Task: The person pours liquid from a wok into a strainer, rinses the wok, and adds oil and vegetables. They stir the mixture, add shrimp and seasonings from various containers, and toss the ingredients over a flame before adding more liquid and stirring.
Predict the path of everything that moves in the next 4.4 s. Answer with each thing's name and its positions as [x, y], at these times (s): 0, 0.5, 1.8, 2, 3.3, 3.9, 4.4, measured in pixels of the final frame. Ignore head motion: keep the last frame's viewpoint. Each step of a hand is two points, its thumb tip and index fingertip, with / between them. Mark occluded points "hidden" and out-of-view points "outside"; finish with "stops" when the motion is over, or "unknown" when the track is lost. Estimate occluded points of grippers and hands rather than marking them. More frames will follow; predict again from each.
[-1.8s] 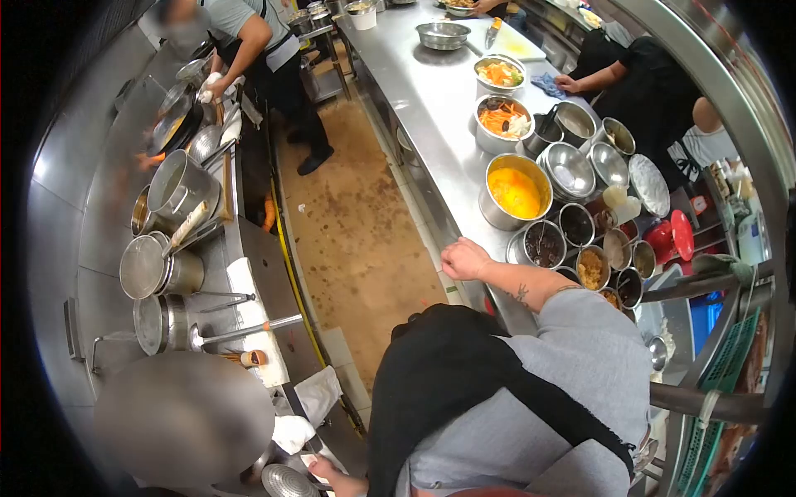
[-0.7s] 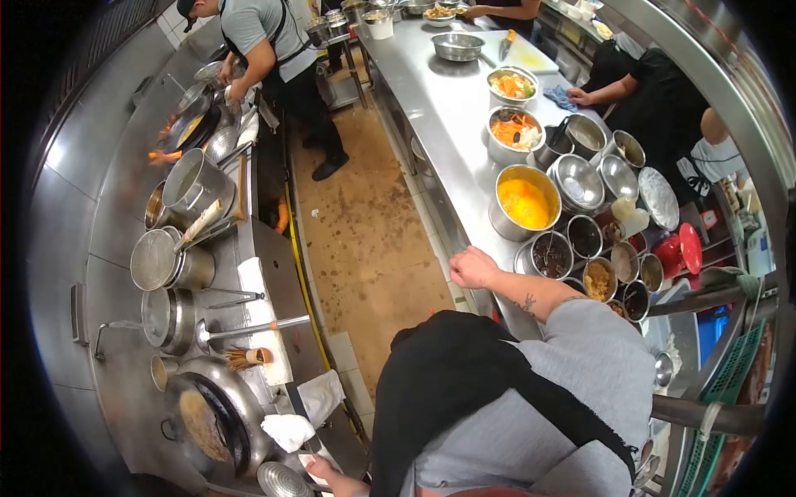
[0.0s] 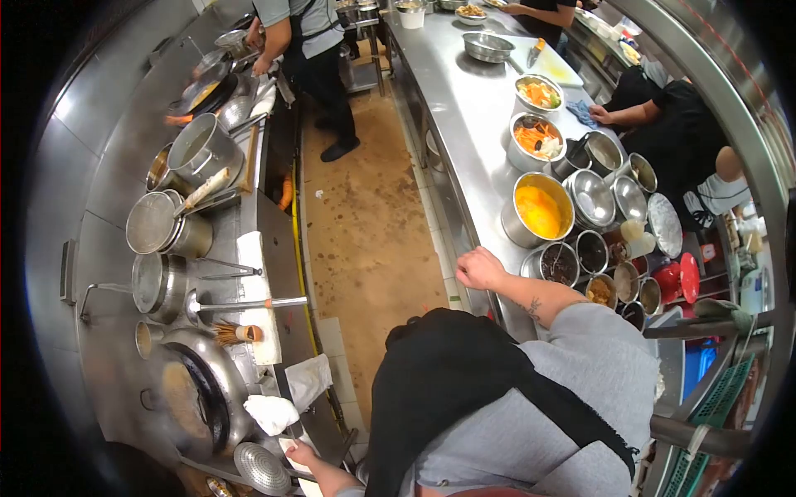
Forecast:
long steel ladle: [239, 306] [239, 306] [239, 306] [234, 303] [200, 358] [212, 348] [156, 342]
white folded cloth: [271, 413] [271, 413] [271, 413] [271, 413] [285, 431] [234, 419] [217, 407]
left hand: [295, 439]/[291, 447] [295, 439]/[293, 447] [293, 439]/[295, 444] [279, 434]/[284, 438] [288, 448]/[281, 435] [218, 432]/[222, 421] [204, 413]/[206, 408]
right hand: [461, 272]/[468, 272] [462, 271]/[468, 271] [343, 304]/[348, 300] [273, 329]/[275, 324] [186, 383]/[189, 385] [191, 379]/[194, 381] [155, 368]/[145, 366]

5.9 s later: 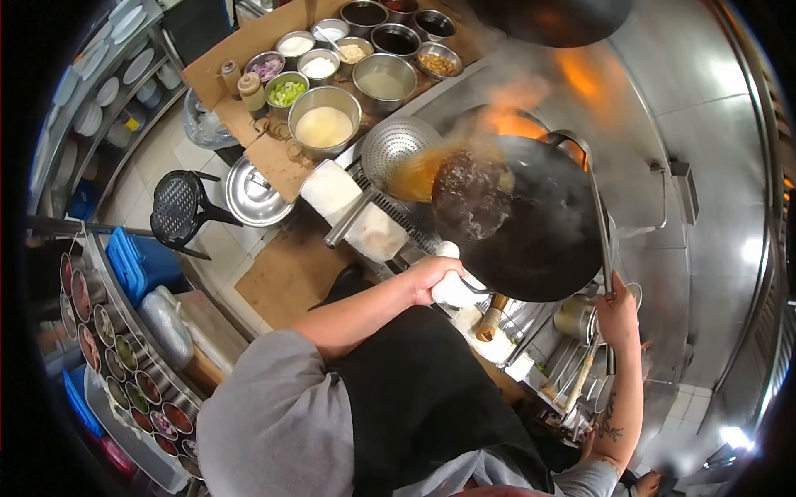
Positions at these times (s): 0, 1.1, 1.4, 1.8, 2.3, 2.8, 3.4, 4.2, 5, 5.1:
black two-handled wok: [520, 219] [517, 208] [519, 203] [523, 194] [522, 201] [530, 183] stops
long steel ladle: [601, 230] [599, 203] [606, 192] [602, 175] [601, 199] [622, 284] [634, 294] [615, 292] [633, 262] [644, 254]
white folded cloth: [455, 285] [443, 274] [434, 273] [434, 276] [471, 281] [499, 242] [431, 292] [428, 263] [422, 277] [422, 282]
left hand: [461, 273]/[470, 278] [451, 261]/[459, 265] [443, 258]/[453, 265] [440, 261]/[457, 271] [478, 269]/[485, 272] [509, 231]/[509, 233] [432, 282]/[441, 279] [432, 252]/[437, 252] [426, 279]/[427, 264] [427, 284]/[428, 269]
right hand: [606, 300]/[615, 272] [614, 281]/[621, 251] [627, 265]/[631, 234] [635, 247]/[633, 209] [599, 273]/[610, 253] [602, 300]/[601, 301] [638, 303]/[635, 301] [605, 326]/[605, 320] [639, 249]/[642, 253] [646, 249]/[648, 255]

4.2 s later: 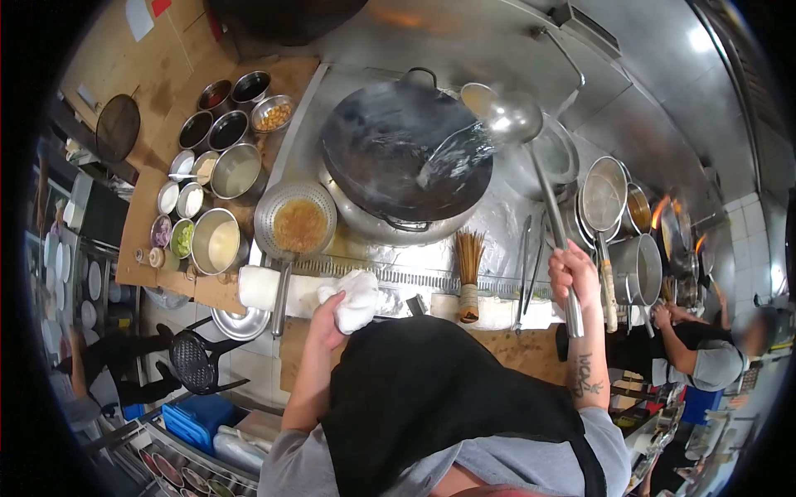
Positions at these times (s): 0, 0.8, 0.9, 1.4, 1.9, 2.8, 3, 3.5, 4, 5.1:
black two-handled wok: [407, 152] [407, 152] [407, 152] [407, 152] [413, 149] [405, 182] [423, 173] [421, 179] [424, 174] [406, 156]
long steel ladle: [550, 205] [571, 145] [577, 128] [589, 179] [542, 246] [494, 243] [509, 241] [494, 239] [600, 240] [505, 193]
white folded cloth: [353, 299] [354, 317] [359, 320] [374, 292] [405, 238] [369, 292] [387, 282] [385, 281] [395, 269] [393, 263]
left hand: [342, 293]/[354, 286] [347, 321]/[349, 303] [352, 323]/[354, 306] [366, 286]/[376, 280] [407, 220]/[410, 221] [375, 273]/[365, 258] [396, 264]/[390, 246] [391, 261]/[385, 245] [400, 252]/[402, 246] [395, 248]/[390, 238]
right hand: [562, 251]/[559, 243] [569, 126]/[574, 129] [576, 121]/[581, 127] [579, 206]/[579, 206] [525, 312]/[534, 290] [510, 321]/[510, 288] [517, 322]/[520, 289] [510, 318]/[513, 285] [574, 293]/[593, 276] [524, 278]/[528, 245]

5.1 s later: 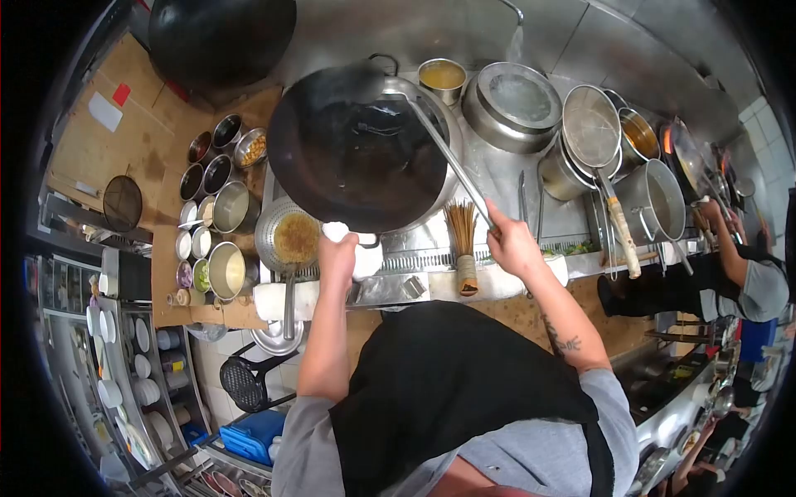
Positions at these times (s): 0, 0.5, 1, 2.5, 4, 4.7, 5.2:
black two-handled wok: [358, 149] [370, 140] [365, 153] [373, 143] [391, 140] stops
long steel ladle: [448, 154] [462, 158] [645, 148] [507, 171] [397, 152] [383, 162] [396, 170]
white folded cloth: [358, 252] [342, 240] [368, 241] [382, 223] [384, 284] stops
handful of chopped red onion: hidden hidden hidden hidden hidden [200, 277] [184, 268]
left hand: [354, 237]/[351, 229] [349, 245]/[330, 229] [364, 227]/[366, 221] [365, 207]/[375, 211] [180, 270]/[177, 265] [186, 276]/[184, 268] [171, 261]/[170, 258]
right hand: [496, 237]/[490, 201] [499, 240]/[494, 202] [628, 189]/[631, 175] [573, 224]/[537, 214] [422, 248]/[417, 211] [386, 247]/[391, 213] [401, 249]/[406, 216]

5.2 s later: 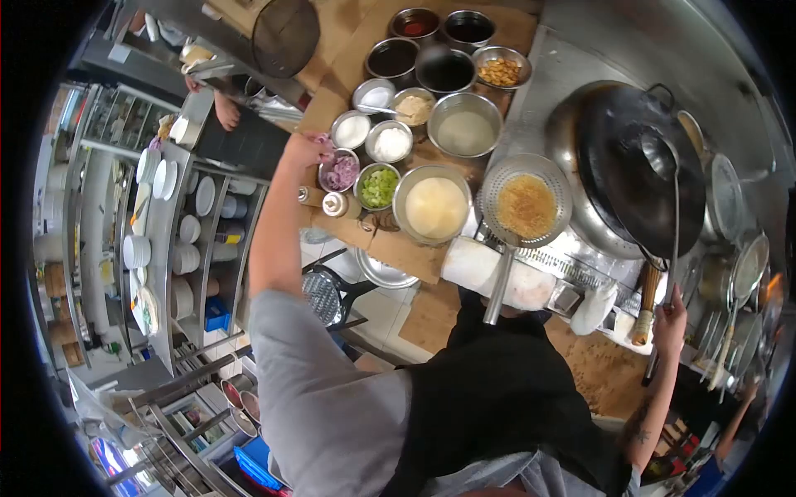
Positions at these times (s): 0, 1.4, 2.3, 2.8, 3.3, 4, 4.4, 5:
long steel ladle: [675, 230] [666, 261] [659, 323] stops
steel vegetable bowl: hidden hidden outside outside outside outside outside [676, 339]
handful of chopped red onion: [326, 154] [641, 163] stops
sliced carrots and mixed vegetables: hidden hidden outside outside outside outside outside [651, 308]
left hand: [331, 146]/[328, 140] [667, 317]/[669, 311] [659, 330]/[672, 313] [644, 454]/[650, 449] [637, 470]/[639, 466] [627, 479]/[629, 476] [620, 484]/[625, 478] [663, 371]/[668, 353]
right hand: [661, 311]/[674, 284] [673, 353]/[682, 328] [637, 419]/[643, 413] outside outside outside outside [676, 412]/[678, 402]

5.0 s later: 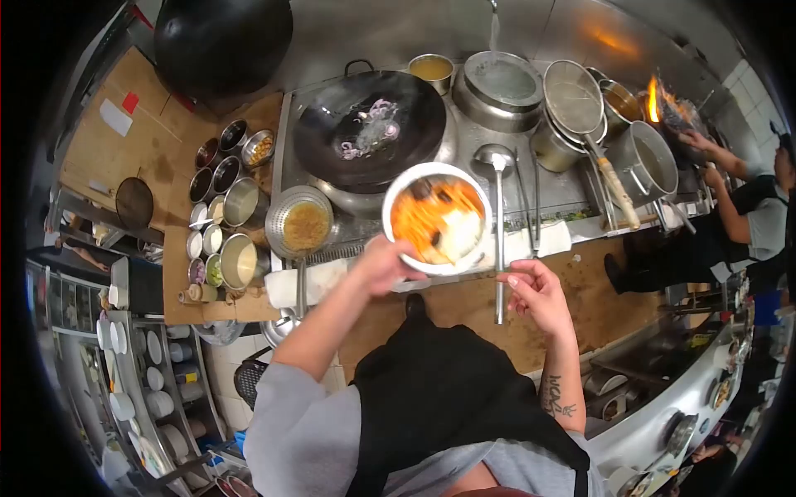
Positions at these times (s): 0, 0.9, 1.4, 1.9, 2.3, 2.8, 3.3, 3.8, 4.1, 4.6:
long steel ladle: [499, 224] [499, 224] [499, 224] [499, 224] [499, 224] [480, 172] [241, 150] [221, 155] [222, 149] [320, 105]
white folded cloth: [391, 256] [391, 256] [391, 256] [391, 256] [391, 256] [399, 257] [306, 273] [279, 339] [269, 338] [330, 277]
steel vegetable bowl: [437, 219] [338, 88] [579, 374] hidden hidden hidden hidden hidden hidden hidden
sliced carrots and mixed vegetables: [438, 220] [372, 131] stops
left hand: [415, 252]/[425, 235] [338, 116]/[324, 103] [566, 382]/[576, 369] [572, 448]/[574, 444] [383, 279]/[367, 269] [398, 267]/[384, 250] [286, 288]/[304, 273] [266, 357]/[274, 333] [258, 357]/[263, 332] [322, 288]/[327, 271]
right hand: [512, 279]/[513, 268] [524, 361]/[527, 353] [516, 437]/[518, 431] [525, 440]/[527, 435] [507, 313]/[519, 297] [467, 272]/[471, 258] [240, 187]/[241, 179] [220, 179]/[221, 180] [208, 157]/[210, 155] [337, 126]/[331, 120]

